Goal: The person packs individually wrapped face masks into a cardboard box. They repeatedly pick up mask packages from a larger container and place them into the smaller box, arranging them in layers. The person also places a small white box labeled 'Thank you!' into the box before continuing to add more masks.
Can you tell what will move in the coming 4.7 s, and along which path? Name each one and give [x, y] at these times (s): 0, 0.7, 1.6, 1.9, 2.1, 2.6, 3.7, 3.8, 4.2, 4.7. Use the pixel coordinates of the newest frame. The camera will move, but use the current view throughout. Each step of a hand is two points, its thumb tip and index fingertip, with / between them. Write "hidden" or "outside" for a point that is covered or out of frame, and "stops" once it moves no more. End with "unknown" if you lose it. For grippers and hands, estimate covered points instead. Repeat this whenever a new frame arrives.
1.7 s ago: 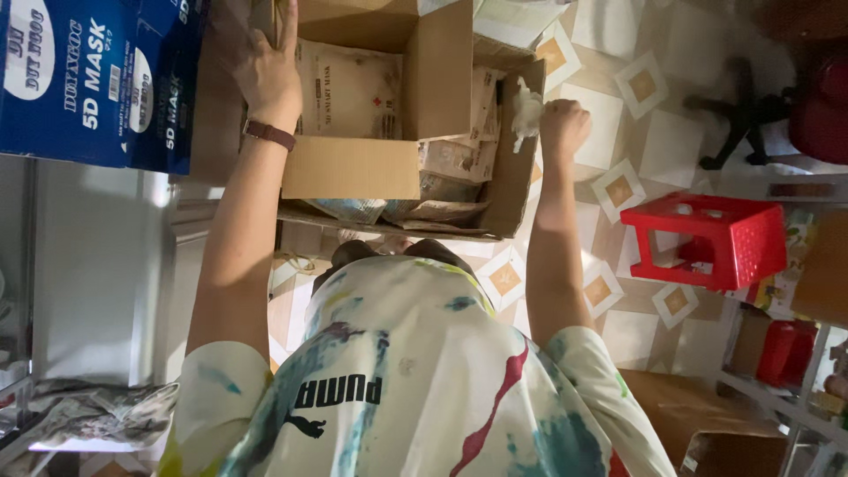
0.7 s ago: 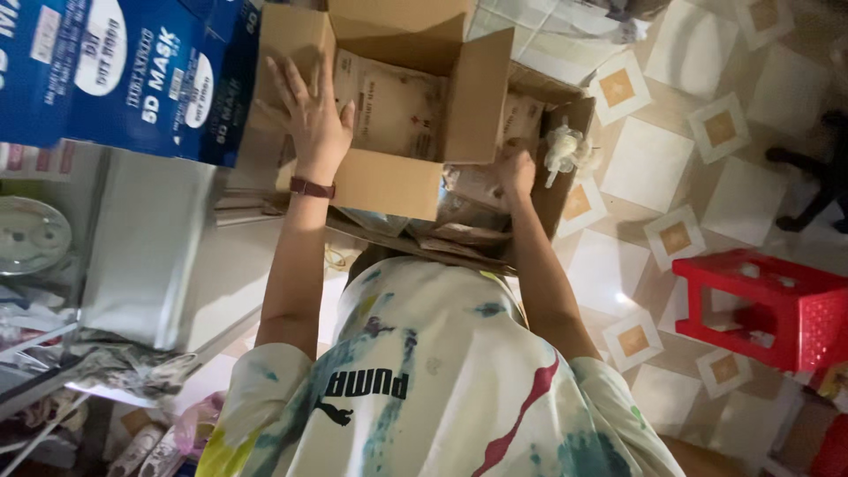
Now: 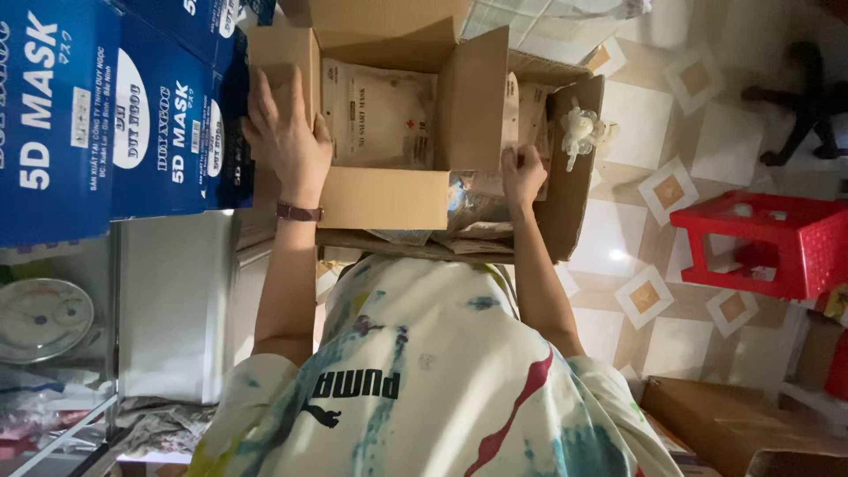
beige mask packets: [526, 119] [583, 145] [395, 194] [398, 74] [396, 83] [394, 104] [385, 108] stops
beige mask packets: [484, 231] [484, 231] [484, 231] [484, 231] [484, 231] [484, 231] [479, 233] [483, 231] [553, 201] [478, 181]
left hand: [320, 120]/[295, 71] [461, 197]/[474, 149] [325, 127]/[362, 96] [339, 77]/[335, 41] [355, 69]/[355, 41] [360, 94]/[361, 60] [450, 190]/[451, 157] [450, 191]/[451, 158] [451, 189]/[452, 157] [389, 132]/[442, 136]
right hand: [509, 147]/[516, 157] [599, 179]/[601, 169] [465, 190]/[462, 147] [503, 137]/[524, 93] [522, 149]/[525, 120] [520, 168]/[511, 159] [500, 228]/[499, 226] [507, 226]/[501, 224] [586, 211]/[587, 200] [491, 245]/[486, 242]

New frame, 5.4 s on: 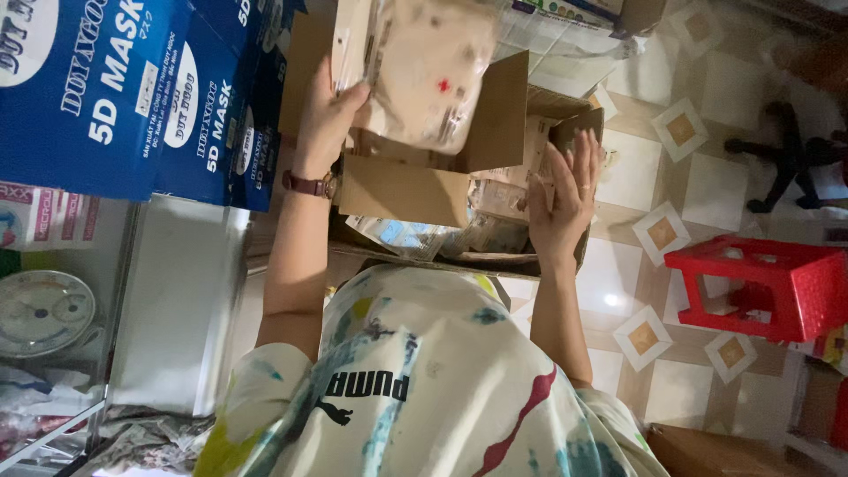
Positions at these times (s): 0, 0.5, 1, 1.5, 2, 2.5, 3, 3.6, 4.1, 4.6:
beige mask packets: [421, 73] [411, 107] [409, 121] [409, 121] [409, 121] [409, 121] [409, 121] hidden hidden hidden
beige mask packets: [489, 262] [489, 262] [489, 262] [489, 261] [496, 243] [580, 221] [532, 227] [425, 97] [416, 117] [420, 119]
left hand: [369, 85]/[356, 50] [381, 126]/[362, 71] [409, 148]/[375, 170] [414, 154]/[386, 167] [447, 149]/[450, 132] [488, 209]/[494, 180] [451, 173]/[484, 170] [388, 105]/[393, 74] [389, 112]/[388, 82] [419, 144]/[421, 116]
right hand: [539, 176]/[547, 149] [525, 194]/[520, 181] [516, 218]/[515, 197] [500, 259]/[493, 240] [517, 243]/[512, 238] [625, 235]/[622, 238] [576, 250]/[568, 243] [546, 205]/[540, 185] [541, 207]/[538, 189] [501, 184]/[512, 162]

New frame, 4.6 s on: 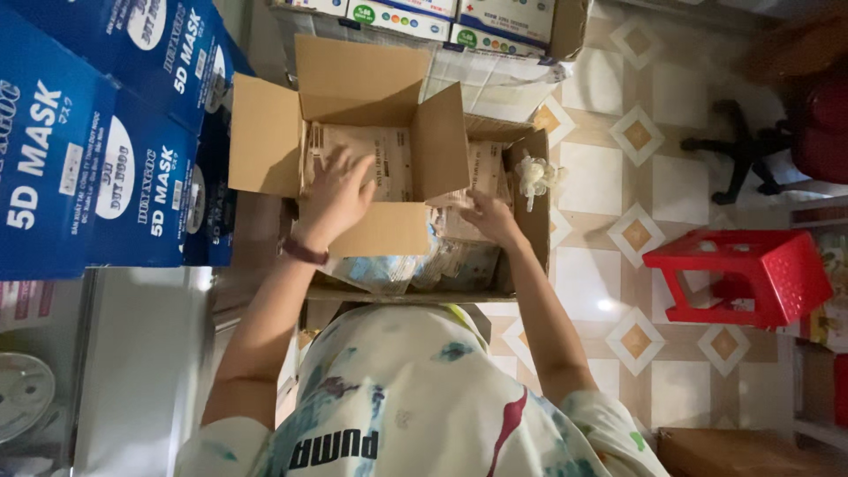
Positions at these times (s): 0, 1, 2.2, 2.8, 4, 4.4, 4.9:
beige mask packets: [462, 216] [503, 193] [391, 158] [367, 158] [350, 156] stops
left hand: [370, 184]/[369, 158] [423, 211]/[461, 202] [335, 159]/[334, 128] [325, 163]/[327, 147] [370, 227]/[351, 195] [377, 220]/[360, 190] [384, 204]/[368, 178]
right hand: [461, 210]/[469, 189] [529, 252]/[530, 244] [438, 172]/[453, 139] [407, 166]/[400, 138] [451, 222]/[450, 213] [472, 201]/[463, 205] [483, 198]/[476, 203]

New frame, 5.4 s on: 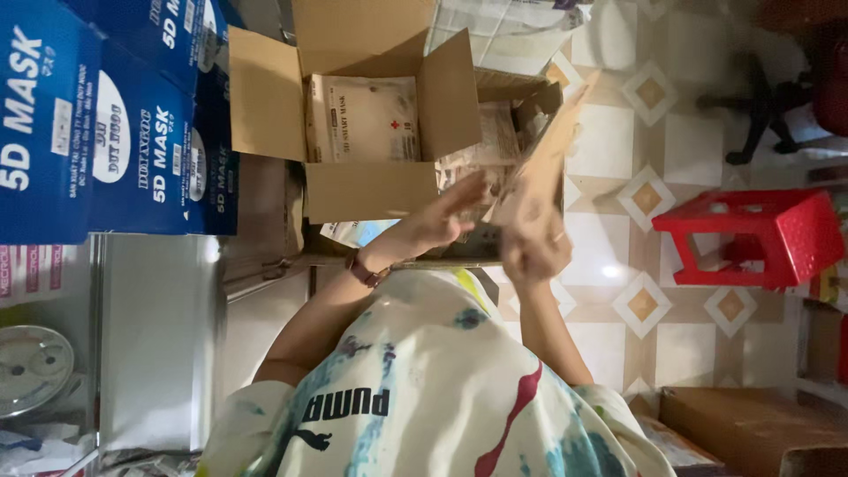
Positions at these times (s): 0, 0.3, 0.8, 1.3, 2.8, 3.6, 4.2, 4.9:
beige mask packets: [543, 159] [483, 140] [417, 156] [426, 123] [369, 114] stops
beige mask packets: [490, 135] [490, 135] [490, 135] [490, 135] [490, 135] [490, 135] [490, 140] [495, 158]
left hand: [450, 228]/[478, 174] [432, 238]/[455, 179] [364, 190]/[385, 169] [379, 188]/[363, 133] [339, 100]/[333, 71] [376, 151]/[371, 140] [419, 175]/[421, 153] [421, 176]/[425, 158]
right hand: [513, 214]/[515, 199] [425, 231]/[424, 226] [472, 174]/[490, 136] [477, 155]/[482, 150] [422, 148]/[417, 138] [467, 163]/[459, 157] [478, 172]/[479, 153] [524, 178]/[526, 174]

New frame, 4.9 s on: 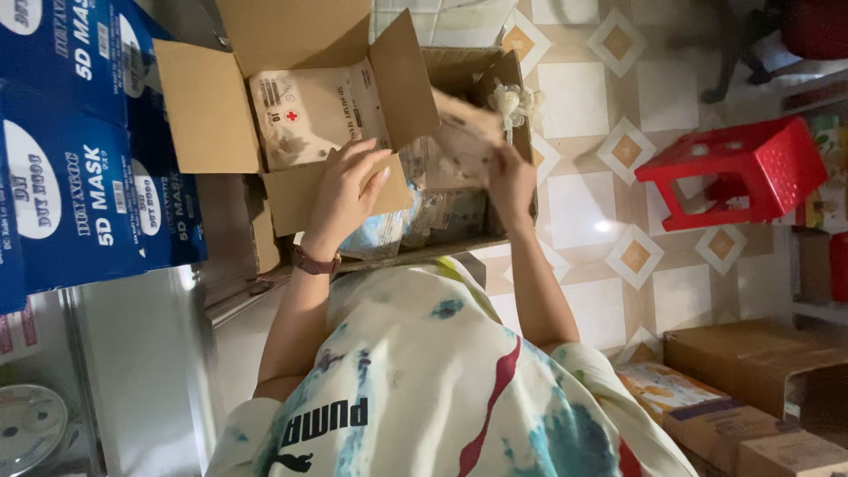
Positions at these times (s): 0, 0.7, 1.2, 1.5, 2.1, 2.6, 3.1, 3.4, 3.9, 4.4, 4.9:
beige mask packets: [462, 139] [445, 135] [371, 96] [363, 57] [313, 115] [311, 119] [315, 111] stops
left hand: [384, 173]/[385, 153] [394, 183]/[398, 161] [369, 169]/[366, 156] [344, 179]/[322, 159] [332, 186]/[295, 158] [340, 189]/[313, 168] [347, 188]/[315, 159] [360, 184]/[328, 150] [367, 177]/[347, 148] [383, 177]/[374, 153] [384, 179]/[379, 155]
right hand: [494, 155]/[495, 151] [499, 156]/[492, 148] [437, 139]/[438, 117] [419, 76]/[431, 37] [342, 90]/[343, 74] [342, 129]/[331, 88] [362, 163]/[348, 144] [476, 129]/[469, 133] [463, 174]/[436, 142] [454, 173]/[449, 154] [523, 146]/[516, 141]

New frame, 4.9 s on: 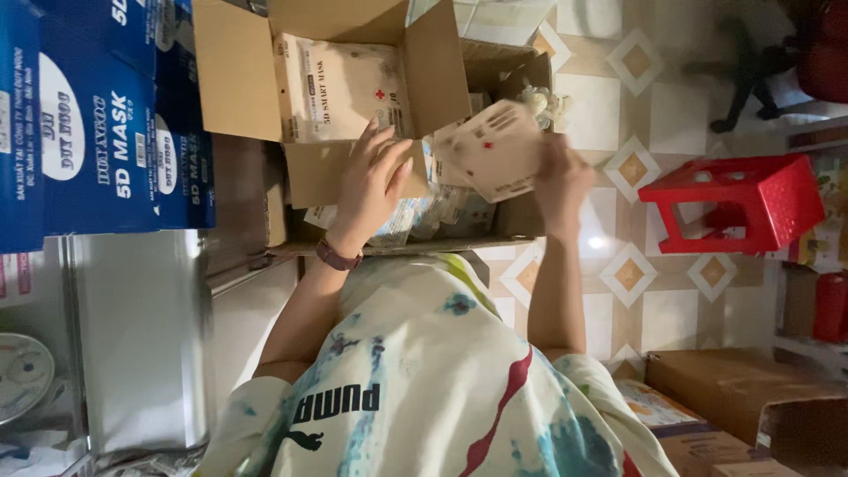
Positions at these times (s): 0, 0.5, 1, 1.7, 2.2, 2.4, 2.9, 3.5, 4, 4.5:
beige mask packets: [490, 151] [484, 162] [348, 51] [341, 88] stops
beige mask packets: hidden hidden [464, 152] [464, 152] [464, 152] [464, 152] [464, 152] [477, 131] [568, 125] [462, 116]
left hand: [410, 166]/[408, 142] [436, 169]/[432, 158] [297, 79]/[299, 77] [311, 105]/[303, 69] [401, 158]/[379, 127] [400, 151]/[376, 113] [404, 160]/[394, 135] [404, 166]/[397, 142] [462, 184]/[451, 137] [424, 159]/[418, 143]
right hand: [549, 150]/[543, 144] [565, 149]/[568, 134] [537, 133]/[541, 109] [516, 146]/[511, 135] [472, 161]/[465, 150] [488, 152]/[482, 139] [458, 168]/[456, 137] [481, 160]/[478, 126] [561, 191]/[559, 183] [484, 166]/[494, 145]

